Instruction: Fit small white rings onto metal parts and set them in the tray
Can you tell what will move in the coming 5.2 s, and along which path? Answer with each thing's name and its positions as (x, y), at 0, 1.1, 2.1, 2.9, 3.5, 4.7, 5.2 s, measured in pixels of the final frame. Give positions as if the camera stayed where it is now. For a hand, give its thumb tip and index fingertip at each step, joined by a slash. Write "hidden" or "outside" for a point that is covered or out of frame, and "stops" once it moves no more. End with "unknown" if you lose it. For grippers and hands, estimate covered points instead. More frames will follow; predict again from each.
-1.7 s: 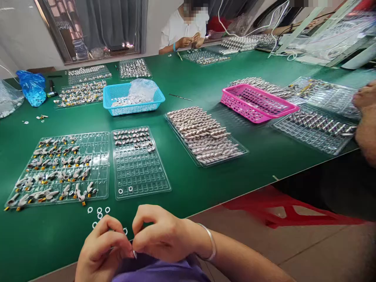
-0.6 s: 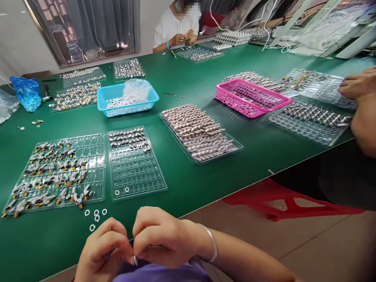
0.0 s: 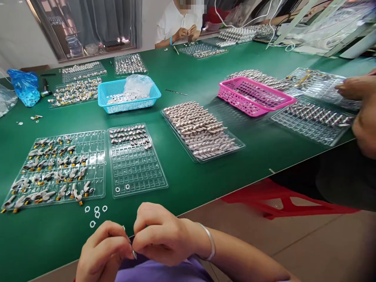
white earbud-shaped housing: (135, 254) (144, 221) (153, 183) (142, 221) (143, 222) (147, 221) (143, 227)
small round metal cap: hidden hidden (139, 149) (130, 224) (132, 225) hidden (137, 220)
left hand: (122, 244)/(131, 259) (106, 234)/(113, 239) (144, 151)/(144, 151) (132, 229)/(133, 221) (133, 229)/(136, 222) unknown
right hand: (138, 249)/(135, 253) (151, 215)/(148, 220) (154, 184)/(153, 185) (137, 223)/(139, 226) (139, 225)/(140, 228) (140, 232)/(143, 222) (144, 230)/(142, 223)

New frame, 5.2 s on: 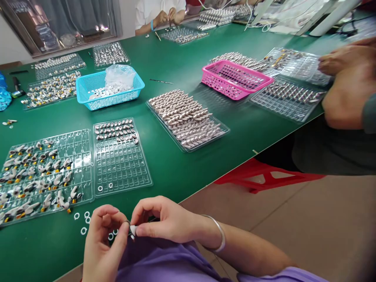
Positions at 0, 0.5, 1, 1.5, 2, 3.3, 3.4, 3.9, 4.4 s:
white earbud-shaped housing: (133, 230) (131, 220) (134, 220) (133, 232) (135, 232) (132, 234) (131, 234) (129, 233) (125, 239)
small round metal cap: (128, 223) (125, 210) (129, 219) (126, 226) (129, 231) (129, 232) (130, 232) (129, 236) (127, 238)
left hand: (126, 220)/(115, 213) (128, 225)/(126, 220) (126, 228)/(130, 214) (128, 231)/(122, 231) (130, 234)/(124, 238) (126, 240)/(132, 236) (126, 240)/(131, 236) (124, 240)/(133, 233) (130, 239)/(133, 258)
right hand: (135, 234)/(133, 226) (132, 224)/(133, 219) (128, 224)/(128, 214) (130, 233)/(130, 233) (128, 246)/(131, 233) (135, 247)/(132, 234) (134, 244)/(132, 236) (136, 239)/(127, 238) (135, 243)/(128, 244)

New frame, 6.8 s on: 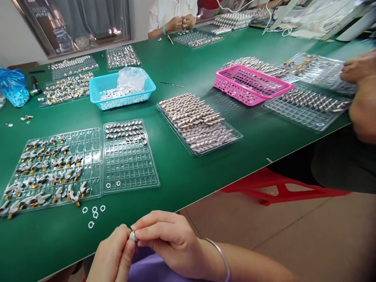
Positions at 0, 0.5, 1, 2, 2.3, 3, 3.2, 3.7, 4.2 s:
white earbud-shaped housing: (132, 237) (131, 236) (131, 236) (130, 232) (130, 232) (128, 233) (127, 233) (128, 231) (128, 226)
small round metal cap: (135, 236) (134, 236) (134, 236) (133, 230) (133, 231) (131, 233) (132, 231) (132, 228) (132, 225)
right hand: (142, 241)/(134, 242) (141, 243)/(133, 244) (142, 240)/(131, 243) (134, 237)/(135, 231) (136, 233)/(131, 236) (133, 237)/(129, 240) (133, 236)/(133, 236) (133, 236)/(136, 228) (134, 228)/(134, 221)

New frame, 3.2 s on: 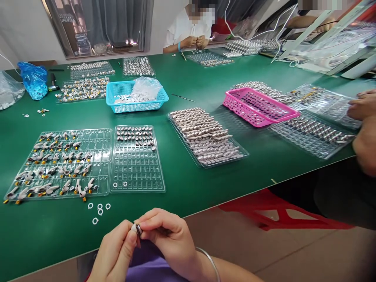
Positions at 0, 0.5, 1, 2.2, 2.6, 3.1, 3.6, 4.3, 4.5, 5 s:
white earbud-shaped housing: (135, 230) (135, 228) (135, 223) (137, 228) (133, 226) (132, 225) (133, 225) (136, 222) stops
small round metal cap: (139, 229) (139, 226) (140, 223) (140, 227) (138, 224) (138, 222) (137, 221) (140, 219) (139, 222) (140, 225)
left hand: (138, 231)/(137, 255) (137, 227)/(137, 252) (137, 222)/(135, 246) (141, 227)/(135, 251) (135, 222)/(131, 246) (133, 220)/(131, 241) (134, 218)/(132, 241) (141, 226)/(139, 243) (141, 227)/(139, 244) (143, 229)/(138, 250)
right hand: (139, 233)/(142, 232) (140, 233)/(144, 226) (141, 226)/(141, 219) (141, 225)/(133, 223) (139, 231)/(130, 221) (140, 221)/(137, 220) (140, 219)/(139, 224) (139, 230)/(137, 215) (139, 231)/(137, 222) (138, 233)/(138, 223)

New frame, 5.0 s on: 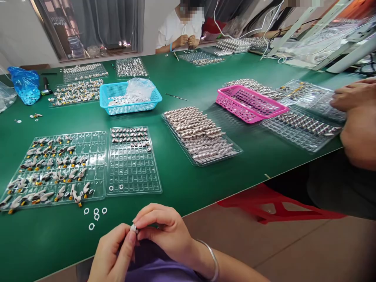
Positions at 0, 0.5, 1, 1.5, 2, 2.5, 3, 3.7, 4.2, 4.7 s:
white earbud-shaped housing: (133, 229) (135, 236) (135, 238) (135, 240) (136, 243) (136, 245) (135, 245) (135, 246) (144, 271) (138, 248)
small round metal cap: (136, 230) (138, 234) (138, 237) (138, 239) (139, 241) (138, 243) (138, 244) (137, 245) stops
left hand: (139, 233)/(135, 255) (141, 239)/(139, 264) (137, 246)/(137, 263) (137, 243)/(139, 266) (138, 247)/(136, 272) (137, 248)/(137, 273) (137, 246)/(137, 272) (137, 250)/(136, 274) unknown
right hand: (135, 238)/(134, 228) (138, 241)/(140, 233) (137, 242)/(138, 236) (140, 241)/(138, 241) (139, 241)/(137, 247) (141, 241)/(139, 252) (141, 242)/(138, 254) (139, 241)/(138, 253) (139, 278)/(152, 278) (136, 253)/(144, 250)

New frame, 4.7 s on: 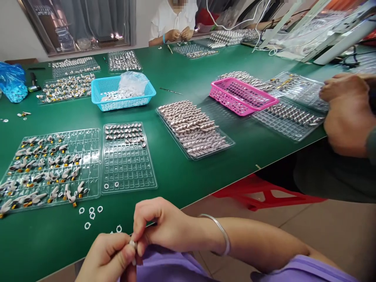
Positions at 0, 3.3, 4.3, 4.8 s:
white earbud-shaped housing: (133, 246) (132, 234) stops
small round metal cap: (135, 244) (135, 235) stops
right hand: (131, 252)/(139, 248) (137, 237)/(133, 239) stops

